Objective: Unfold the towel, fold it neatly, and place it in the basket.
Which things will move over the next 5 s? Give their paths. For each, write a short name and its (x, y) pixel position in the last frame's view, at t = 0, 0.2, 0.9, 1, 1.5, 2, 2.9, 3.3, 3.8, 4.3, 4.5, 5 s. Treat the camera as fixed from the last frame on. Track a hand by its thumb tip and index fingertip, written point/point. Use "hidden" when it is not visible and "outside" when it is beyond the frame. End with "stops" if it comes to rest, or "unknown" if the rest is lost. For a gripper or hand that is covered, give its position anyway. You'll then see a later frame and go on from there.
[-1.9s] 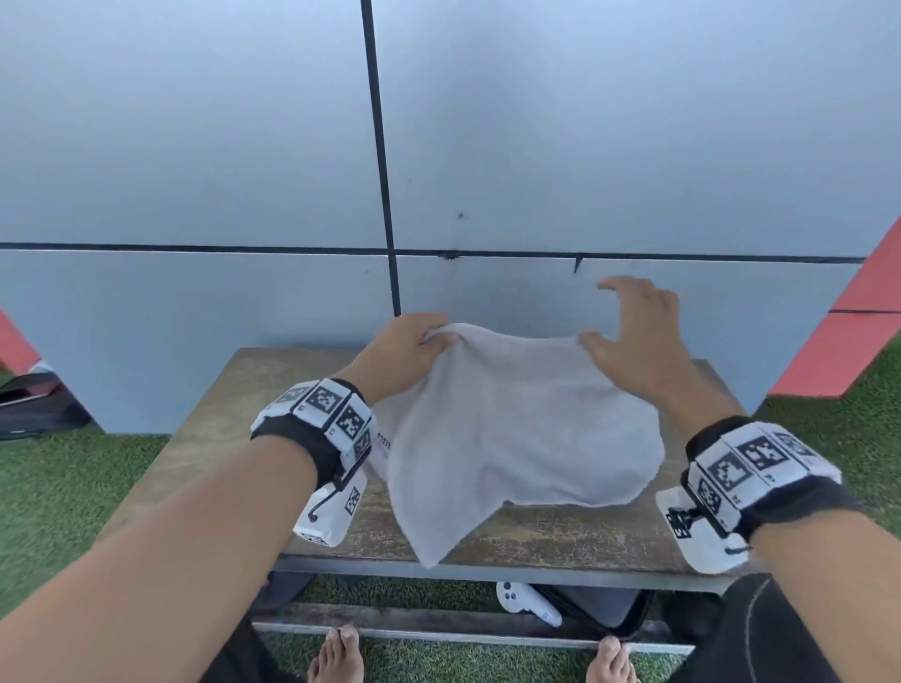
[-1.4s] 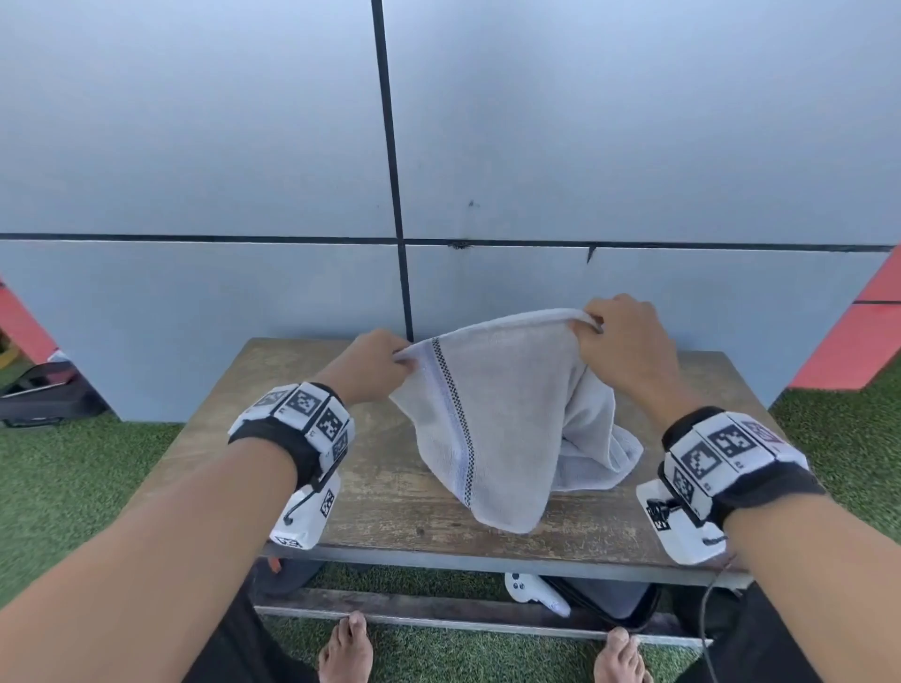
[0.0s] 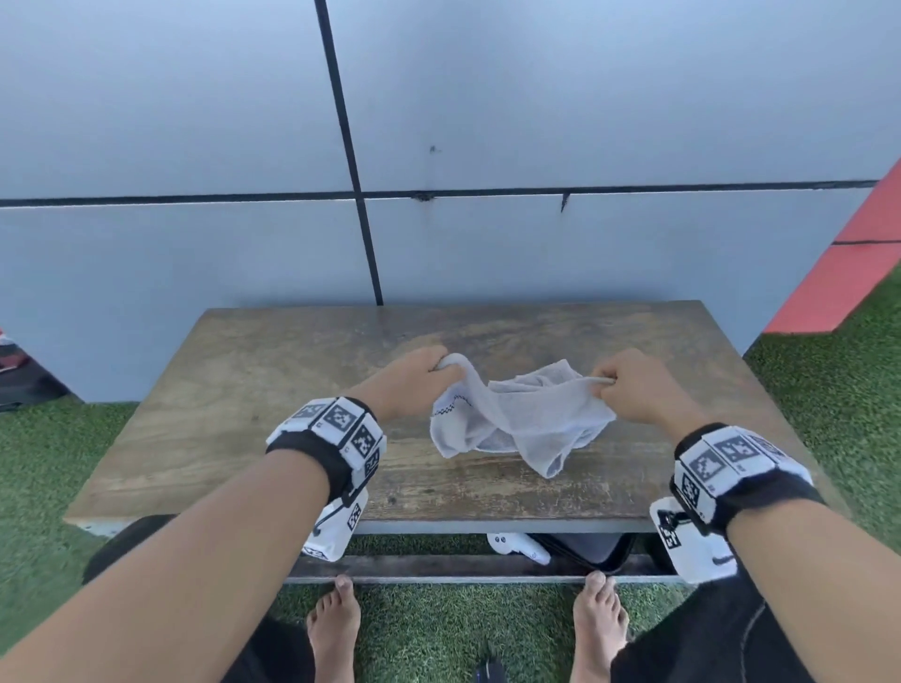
light grey towel with checkered stripe: (518, 414) (524, 414) (494, 253) (484, 235) (469, 223) (466, 254) (447, 415) (455, 436) (455, 383) stops
left hand: (462, 367)/(444, 386) (486, 371)/(475, 399) (453, 244)/(439, 254) (422, 202)/(414, 216) (389, 159)/(391, 170) (369, 216)/(365, 230) (321, 411)/(302, 434) (330, 415)/(321, 430) (366, 300)/(361, 309) (384, 312)/(379, 319) (388, 316)/(380, 321) (410, 329)/(400, 319)
right hand: (614, 391)/(617, 401) (593, 398)/(594, 411) (549, 237)/(545, 244) (560, 207)/(558, 215) (565, 184)/(561, 191) (563, 227)/(562, 235) (578, 404)/(577, 425) (573, 404)/(573, 421) (539, 301)/(551, 312) (520, 313)/(524, 316) (517, 316)/(518, 317) (498, 315)/(506, 318)

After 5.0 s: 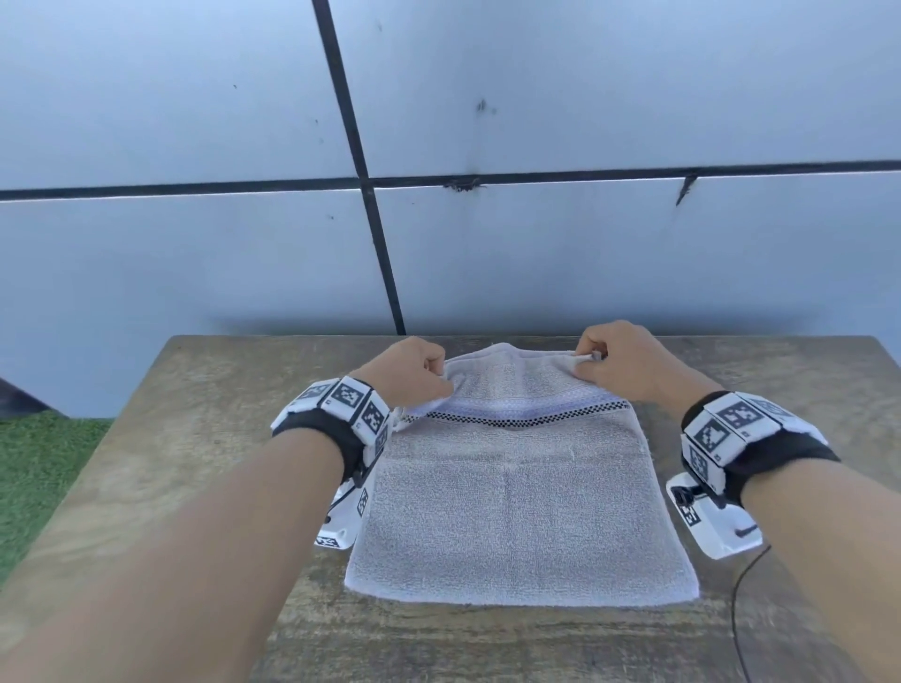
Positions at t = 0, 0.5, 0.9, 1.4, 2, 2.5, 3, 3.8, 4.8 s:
light grey towel with checkered stripe: (518, 476) (521, 465) (526, 506) (547, 572) (570, 323) (512, 656) (504, 668) (495, 545) (494, 550)
left hand: (442, 387)/(428, 377) (420, 339)/(405, 362) (345, 370)/(341, 377) (293, 407)/(308, 407) (201, 138)/(213, 103) (305, 660)/(329, 627) outside (346, 473)/(351, 481) (481, 558)/(474, 490)
right hand: (572, 365)/(584, 370) (631, 329)/(627, 339) (717, 357)/(727, 368) (830, 389)/(837, 402) outside outside outside (615, 464)/(615, 479) (507, 537)/(509, 476)

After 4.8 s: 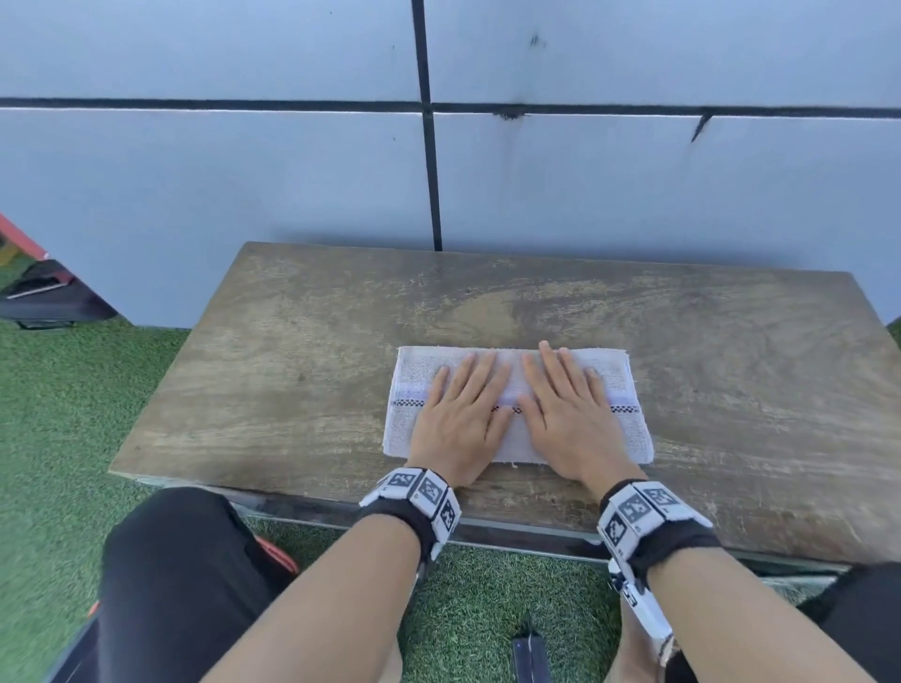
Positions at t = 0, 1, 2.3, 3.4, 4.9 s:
light grey towel with checkered stripe: (515, 404) (513, 404) (519, 410) (539, 422) (531, 455)
left hand: (506, 406)/(502, 362) (431, 360)/(428, 346) (430, 369)/(425, 358) (491, 412)/(507, 391) (473, 463)/(448, 464)
right hand: (526, 394)/(530, 354) (595, 364)/(600, 344) (602, 369)/(605, 365) (579, 425)/(576, 388) (588, 465)/(580, 412)

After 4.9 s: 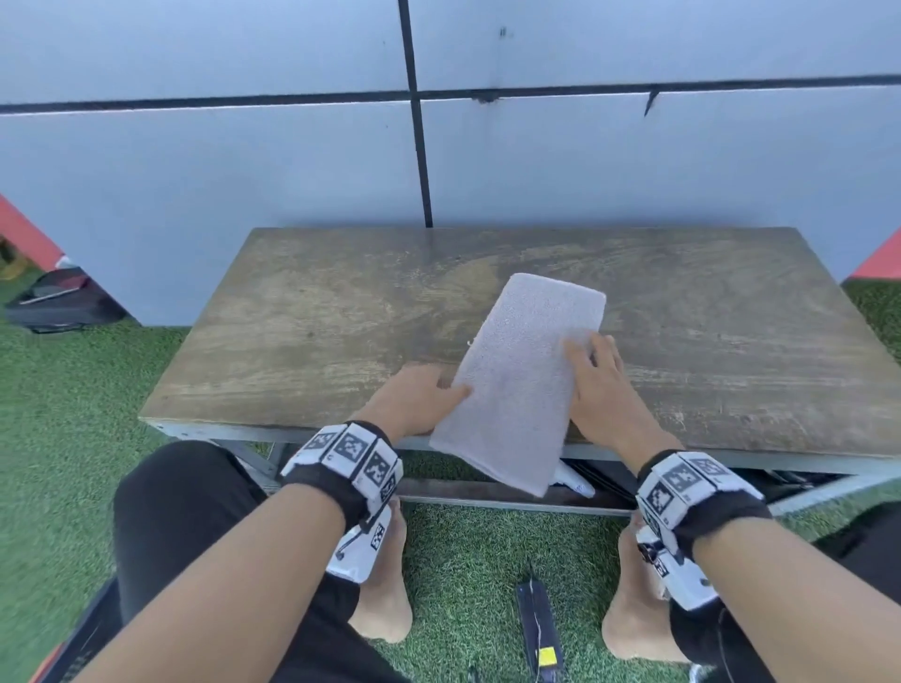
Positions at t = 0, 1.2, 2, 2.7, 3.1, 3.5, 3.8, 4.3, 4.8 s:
light grey towel with checkered stripe: (520, 382) (515, 388) (514, 371) (509, 370) (503, 380) (496, 390) (496, 383) (454, 354) outside
left hand: (468, 387)/(446, 396) (490, 386)/(472, 405) (475, 329)/(464, 360) (510, 362)/(500, 326) (477, 353)/(443, 323) (499, 377)/(440, 349) (492, 373)/(428, 369) (447, 333)/(442, 337) outside
right hand: (570, 389)/(560, 344) (555, 381)/(570, 412) (553, 345)/(566, 370) (517, 357)/(518, 325) (519, 358)/(540, 328) (499, 362)/(489, 327) (505, 361)/(513, 327) (470, 310)/(463, 336) (91, 312)/(66, 268)

